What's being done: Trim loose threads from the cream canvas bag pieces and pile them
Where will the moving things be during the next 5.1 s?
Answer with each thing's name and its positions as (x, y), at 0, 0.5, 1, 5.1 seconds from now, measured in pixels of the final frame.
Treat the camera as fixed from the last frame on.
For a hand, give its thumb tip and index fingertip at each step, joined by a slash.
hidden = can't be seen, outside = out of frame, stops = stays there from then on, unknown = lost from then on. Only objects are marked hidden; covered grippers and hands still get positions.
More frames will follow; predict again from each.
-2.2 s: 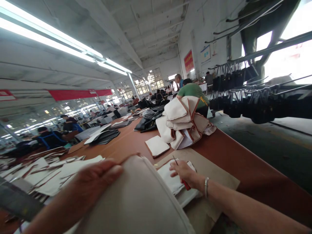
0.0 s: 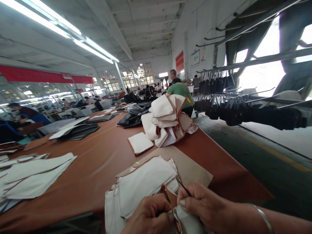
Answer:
red-handled thread snips: (186, 190) (186, 197) (195, 197) (169, 167)
cream canvas bag piece with brown trim: (183, 218) (180, 219) (184, 220) (150, 192)
left hand: (182, 221)/(174, 229) (186, 223)/(175, 225) (185, 211)/(178, 223) (143, 182)/(140, 188)
right hand: (178, 207)/(187, 212) (185, 216)/(187, 217) (187, 213)/(189, 215) (163, 184)/(149, 172)

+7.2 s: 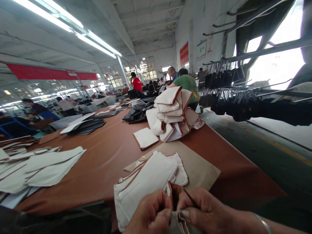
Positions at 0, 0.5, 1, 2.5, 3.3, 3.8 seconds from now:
red-handled thread snips: (191, 198) (187, 190) (187, 187) (202, 176) (187, 182) (179, 185)
cream canvas bag piece with brown trim: (179, 222) (187, 219) (189, 219) (194, 214) (180, 195) (181, 209)
left hand: (171, 211)/(166, 217) (182, 214)/(173, 217) unknown
right hand: (181, 217)/(186, 223) (179, 203)/(184, 209) (186, 208)/(184, 208) (198, 198)/(197, 195) (180, 163)/(177, 161) (190, 220)/(183, 203)

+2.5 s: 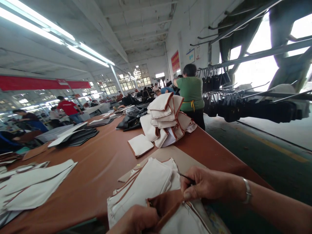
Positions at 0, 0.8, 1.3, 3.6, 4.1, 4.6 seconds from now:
red-handled thread snips: (189, 179) (177, 186) (170, 190) (188, 188) (181, 175) hidden
cream canvas bag piece with brown trim: (181, 218) (169, 201) (171, 215) (187, 213) (173, 192) (142, 103)
left hand: outside outside (183, 229)/(172, 220) unknown
right hand: (184, 201)/(185, 199) (170, 169)/(168, 166) (180, 225)/(173, 208) (188, 214)/(192, 214) (174, 202)/(164, 166) (158, 99)/(160, 100)

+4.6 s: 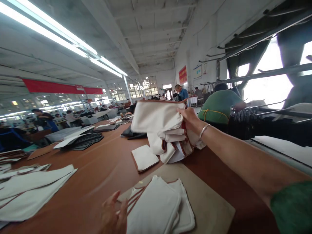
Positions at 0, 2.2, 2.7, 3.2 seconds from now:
red-handled thread snips: hidden outside (196, 223) outside
cream canvas bag piece with brown trim: (157, 117) (173, 119) stops
cream canvas bag piece with brown trim: (152, 209) outside outside outside
right hand: (172, 112)/(173, 113) outside outside outside

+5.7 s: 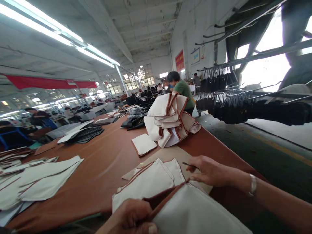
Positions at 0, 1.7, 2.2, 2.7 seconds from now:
red-handled thread snips: (192, 166) (184, 189) (189, 188) (189, 196)
cream canvas bag piece with brown trim: (195, 213) (178, 206) (180, 212) (179, 214)
right hand: (189, 186)/(187, 177) (186, 233)/(187, 212) (188, 216)/(183, 217) (190, 223)/(188, 222)

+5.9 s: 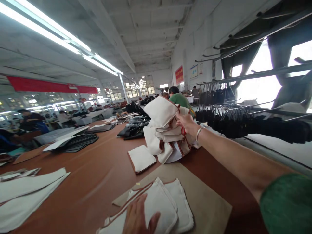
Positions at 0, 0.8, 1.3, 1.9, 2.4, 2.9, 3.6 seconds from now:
red-handled thread snips: hidden (171, 188) (171, 191) outside outside outside outside
cream canvas bag piece with brown trim: (151, 209) (149, 216) outside outside outside outside outside

